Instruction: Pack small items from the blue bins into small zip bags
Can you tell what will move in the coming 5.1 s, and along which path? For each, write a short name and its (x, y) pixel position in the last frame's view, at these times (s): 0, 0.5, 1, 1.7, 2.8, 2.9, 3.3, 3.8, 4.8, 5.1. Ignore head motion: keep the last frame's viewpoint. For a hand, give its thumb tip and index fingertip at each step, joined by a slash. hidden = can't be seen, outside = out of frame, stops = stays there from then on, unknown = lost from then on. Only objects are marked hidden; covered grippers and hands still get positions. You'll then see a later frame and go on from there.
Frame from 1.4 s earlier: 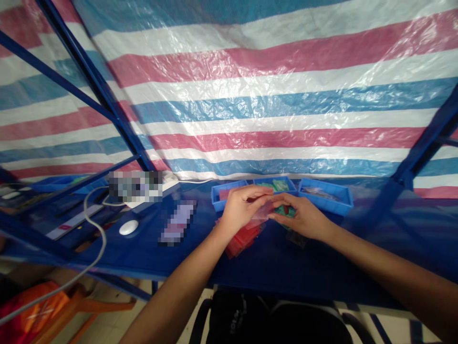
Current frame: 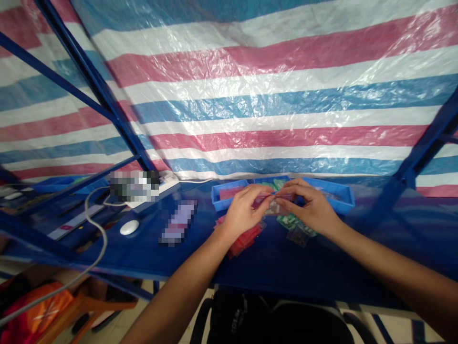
translucent pink zip bag: (274, 205) (278, 201) (273, 206) (272, 202) (280, 202) (281, 201) (272, 199) (271, 205) (274, 201) (281, 196)
small clear packet of parts: (274, 206) (279, 202) (273, 210) (270, 203) (278, 202) (279, 202) (275, 204) (271, 206) (272, 203) (279, 199)
left hand: (272, 200)/(274, 194) (272, 200)/(271, 185) (274, 202)/(274, 186) (270, 194)/(267, 188) (269, 194)/(270, 188) (277, 202)/(278, 192) (269, 194)/(275, 191) (269, 193)/(270, 186) (272, 193)/(276, 193) (271, 195)/(272, 184)
right hand: (279, 202)/(277, 196) (285, 190)/(285, 192) (278, 203)/(273, 199) (284, 191)/(280, 191) (285, 190)/(287, 194) (284, 191)/(286, 194) (284, 191)/(282, 188) (281, 196)/(282, 198) (281, 196)/(278, 191) (286, 189)/(290, 192)

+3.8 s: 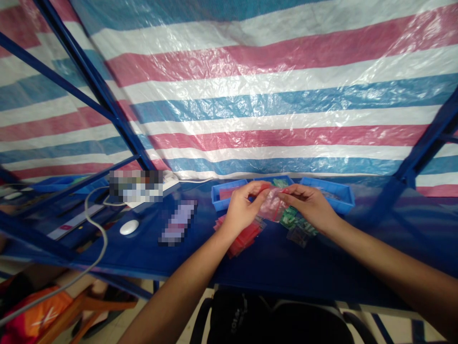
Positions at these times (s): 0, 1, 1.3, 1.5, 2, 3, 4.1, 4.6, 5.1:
translucent pink zip bag: (271, 204) (274, 200) (281, 196) (271, 201) (272, 203) (274, 198) (282, 198) (278, 195) (278, 192)
small clear packet of parts: (271, 205) (272, 203) (279, 199) (278, 201) (273, 206) (273, 201) (281, 201) (277, 198) (278, 195)
left hand: (269, 193)/(271, 186) (272, 193)/(276, 193) (271, 195)/(272, 184) (283, 208)/(283, 193) (273, 194)/(277, 191) (269, 193)/(264, 172) (275, 203)/(275, 186) (274, 199)/(271, 181) (277, 205)/(262, 170)
right hand: (281, 196)/(282, 198) (281, 196)/(279, 191) (286, 189)/(290, 192) (281, 196)/(278, 195) (281, 197)/(279, 190) (286, 189)/(282, 190) (289, 185)/(286, 187) (282, 194)/(282, 192) (284, 193)/(284, 192)

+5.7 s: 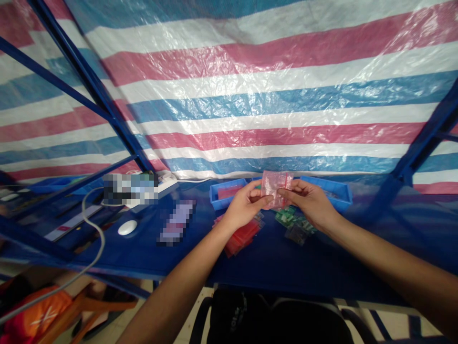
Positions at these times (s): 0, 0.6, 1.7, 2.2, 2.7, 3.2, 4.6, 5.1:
translucent pink zip bag: (276, 189) (277, 190) (259, 187) (234, 185) (224, 192) stops
small clear packet of parts: (276, 193) (277, 193) (259, 190) hidden hidden hidden hidden hidden
red zip bag: hidden hidden hidden (240, 226) (240, 226) (242, 228) (264, 204) (266, 196)
small bunch of red zip bags: (243, 234) (243, 234) (243, 234) (243, 234) (243, 234) (243, 234) (262, 208) (270, 221)
left hand: (275, 199)/(270, 181) (276, 202)/(270, 179) (256, 187)/(255, 181) (229, 186)/(229, 179) (231, 184)/(230, 187) (244, 190)/(240, 197) (266, 205)/(270, 204) (262, 193)/(265, 193)
right hand: (281, 193)/(282, 189) (279, 196)/(278, 186) (280, 190)/(280, 182) (278, 193)/(278, 190) (276, 201)/(273, 198) (263, 246)/(252, 242) (275, 203)/(274, 195) (276, 201)/(272, 193)

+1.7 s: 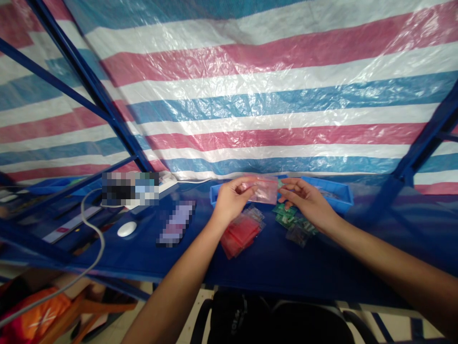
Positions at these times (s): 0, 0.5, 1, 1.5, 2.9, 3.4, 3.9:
translucent pink zip bag: (260, 189) (234, 186) (225, 193) stops
red zip bag: hidden (241, 228) (241, 228) (243, 230) (265, 205) (266, 198) (268, 204)
small bunch of red zip bags: (241, 233) (241, 233) (241, 233) (241, 233) (263, 210) (271, 223) (271, 223)
left hand: (257, 188)/(256, 182) (229, 187)/(230, 181) (231, 186)/(231, 188) (245, 191)/(241, 198) (267, 207)/(270, 205) (262, 195)/(266, 195) (267, 197)/(265, 204)
right hand: (281, 191)/(281, 184) (279, 194)/(279, 191) (277, 203)/(274, 199) (265, 249)/(253, 244) (276, 205)/(275, 197) (277, 202)/(273, 194) (279, 198)/(277, 195)

